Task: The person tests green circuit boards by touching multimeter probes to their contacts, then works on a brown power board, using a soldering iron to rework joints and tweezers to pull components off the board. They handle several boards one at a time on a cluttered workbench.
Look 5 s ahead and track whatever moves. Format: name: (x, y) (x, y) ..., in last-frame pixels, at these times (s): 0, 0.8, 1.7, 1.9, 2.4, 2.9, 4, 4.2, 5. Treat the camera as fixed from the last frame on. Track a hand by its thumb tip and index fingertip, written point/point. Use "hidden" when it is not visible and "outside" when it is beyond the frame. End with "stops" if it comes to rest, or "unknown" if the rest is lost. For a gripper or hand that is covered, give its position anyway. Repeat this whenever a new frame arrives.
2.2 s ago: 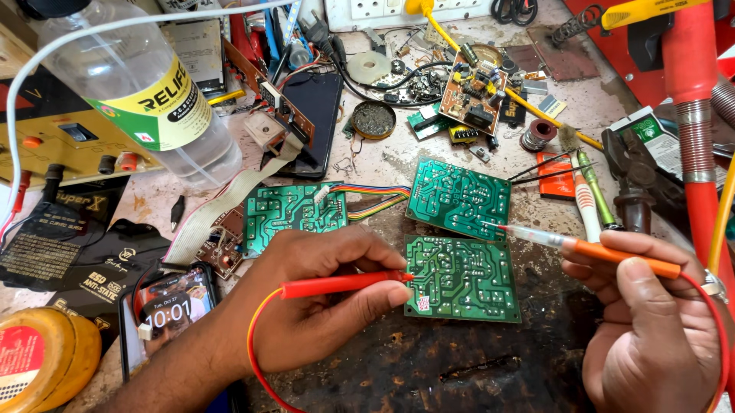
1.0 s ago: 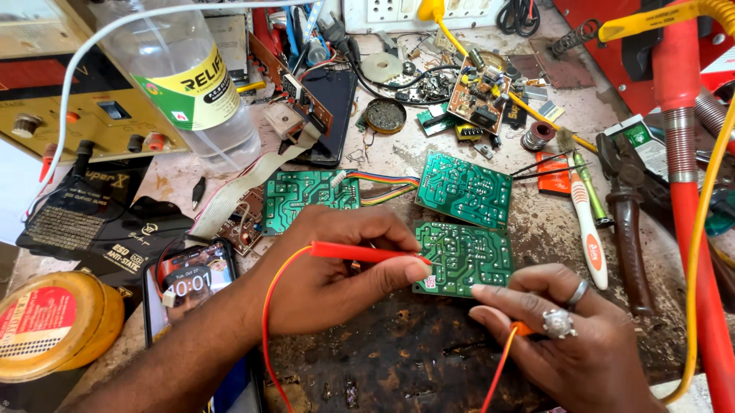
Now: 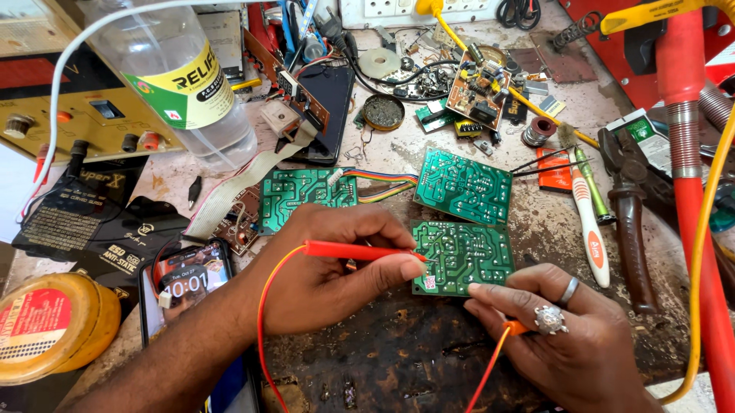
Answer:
red test probe: (363, 254) (361, 249) (353, 236) (354, 236) (354, 233) (352, 232) (346, 221) stops
orange test probe with clear tip: (516, 327) (529, 343) (590, 313) (599, 288) (594, 257) (578, 255) (538, 248) (534, 241) (538, 246)
green circuit board with sticker and brown component side: (462, 259) (463, 261) (476, 296) (483, 296) (487, 295) (479, 286) (439, 280) stops
left hand: (416, 273)/(406, 260) (416, 268)/(406, 258) (402, 249)/(405, 231) (406, 249)/(406, 228) (407, 250)/(407, 221) (406, 247)/(403, 219) (401, 226)/(393, 207) stops
right hand: (476, 314)/(476, 285) (477, 295)/(478, 276) (517, 293)/(514, 281) (530, 281)/(518, 276) (530, 259)/(511, 263) (525, 264)/(514, 266) (494, 245)/(499, 199) (492, 243)/(490, 198) (500, 240)/(496, 209)

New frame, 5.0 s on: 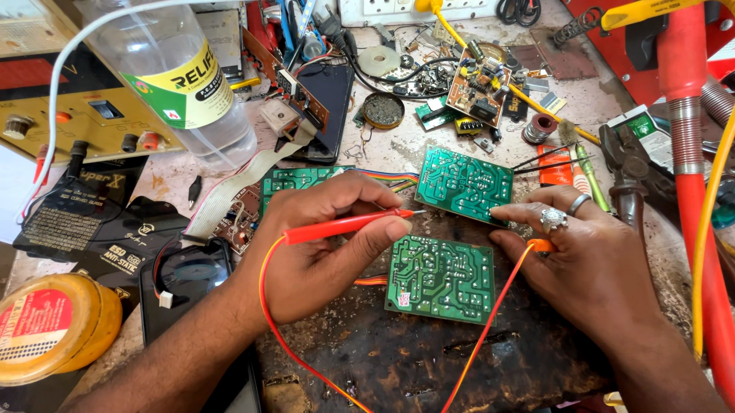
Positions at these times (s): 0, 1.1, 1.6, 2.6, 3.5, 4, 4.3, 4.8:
red test probe: (347, 226) (349, 226) (349, 228) (359, 227) (408, 218) (412, 224) stops
orange test probe with clear tip: (540, 245) (537, 247) (580, 187) (518, 244) (612, 229) (567, 237) stops
teal-green circuit board with rainbow wires: (464, 186) (464, 186) (494, 171) (459, 189) (472, 193) stops
left hand: (401, 229)/(393, 213) (402, 232)/(394, 214) (403, 231)/(394, 215) (404, 238)/(402, 202) (446, 239)/(442, 215) (446, 241)/(442, 218) stops
right hand: (501, 240)/(498, 209) (499, 241)/(484, 188) (539, 171)/(533, 170) (474, 240)/(470, 203) (548, 229)/(543, 220) (510, 238)/(505, 216) stops

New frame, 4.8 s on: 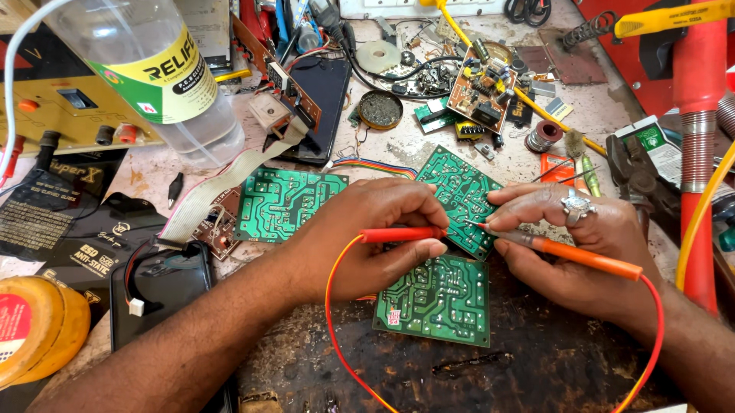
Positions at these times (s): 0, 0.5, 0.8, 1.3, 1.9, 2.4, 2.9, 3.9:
red test probe: (402, 235) (403, 234) (402, 225) (411, 224) (411, 220) (412, 220) (411, 220) (399, 215)
orange test probe with clear tip: (563, 250) (563, 250) (576, 262) (555, 272) (550, 271) (550, 271) (551, 272) (588, 287)
left hand: (441, 257)/(436, 231) (441, 257)/(436, 229) (448, 244)/(441, 222) (453, 243)/(443, 219) (455, 242)/(446, 216) (454, 243)/(445, 215) (452, 244)/(444, 217) (454, 235)/(447, 206)
right hand: (505, 247)/(500, 226) (505, 248)/(499, 225) (510, 253)/(521, 234) (498, 268)/(504, 245) (495, 266)/(501, 240) (495, 266)/(500, 240) (496, 268)/(500, 241) (518, 272)/(528, 253)

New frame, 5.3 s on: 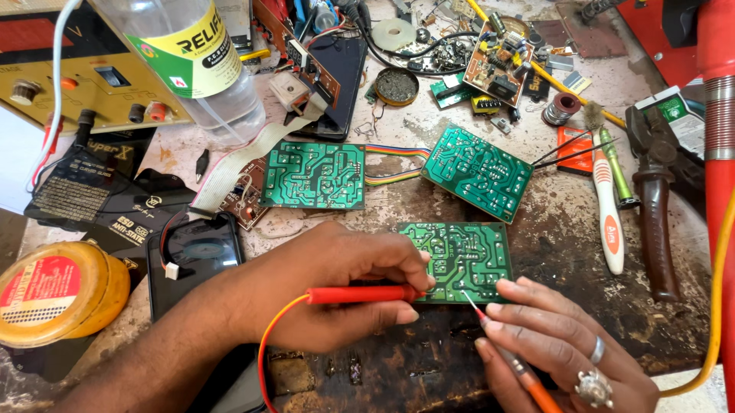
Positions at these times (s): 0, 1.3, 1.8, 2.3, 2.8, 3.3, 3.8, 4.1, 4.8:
red test probe: (365, 295) (372, 295) (373, 294) (394, 274) stops
orange test probe with clear tip: (527, 377) (523, 371) (524, 370) (515, 373) (519, 373) (511, 373) stops
left hand: (406, 321)/(412, 289) (411, 327)/(416, 291) (411, 323)/(416, 287) (430, 313)/(431, 278) stops
right hand: (485, 334)/(500, 322) (483, 335)/(492, 319) (483, 336)/(492, 318) (485, 347)/(502, 338) (488, 347)/(497, 329) (475, 345)/(482, 325) stops

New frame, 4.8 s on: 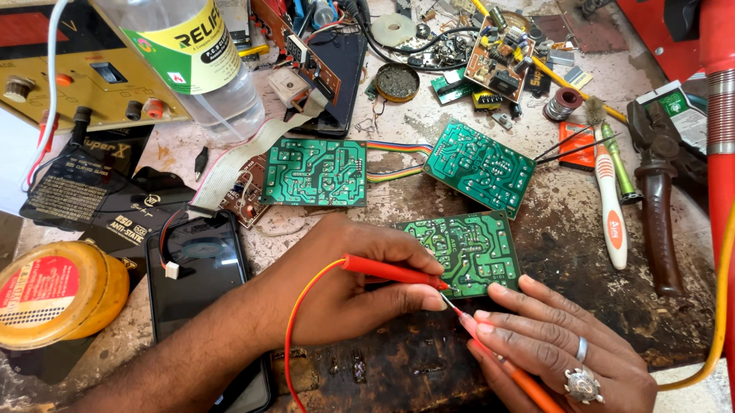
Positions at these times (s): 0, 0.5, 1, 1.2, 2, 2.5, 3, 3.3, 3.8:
orange test probe with clear tip: (513, 372) (514, 371) (513, 372) (513, 372) (513, 373) (514, 371) (512, 372) (511, 372) (562, 370)

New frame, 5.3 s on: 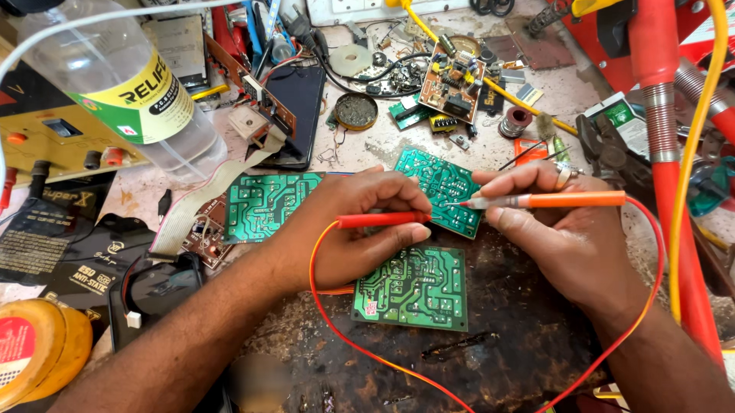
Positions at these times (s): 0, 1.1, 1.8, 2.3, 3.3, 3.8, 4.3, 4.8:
left hand: (420, 239)/(420, 214) (417, 229)/(418, 211) (420, 235)/(419, 213) (420, 234)/(419, 213) (424, 223)/(421, 204) stops
right hand: (493, 213)/(489, 197) (492, 215)/(491, 197) (491, 215)/(487, 198) (484, 218)/(479, 202) (489, 229)/(484, 215) stops

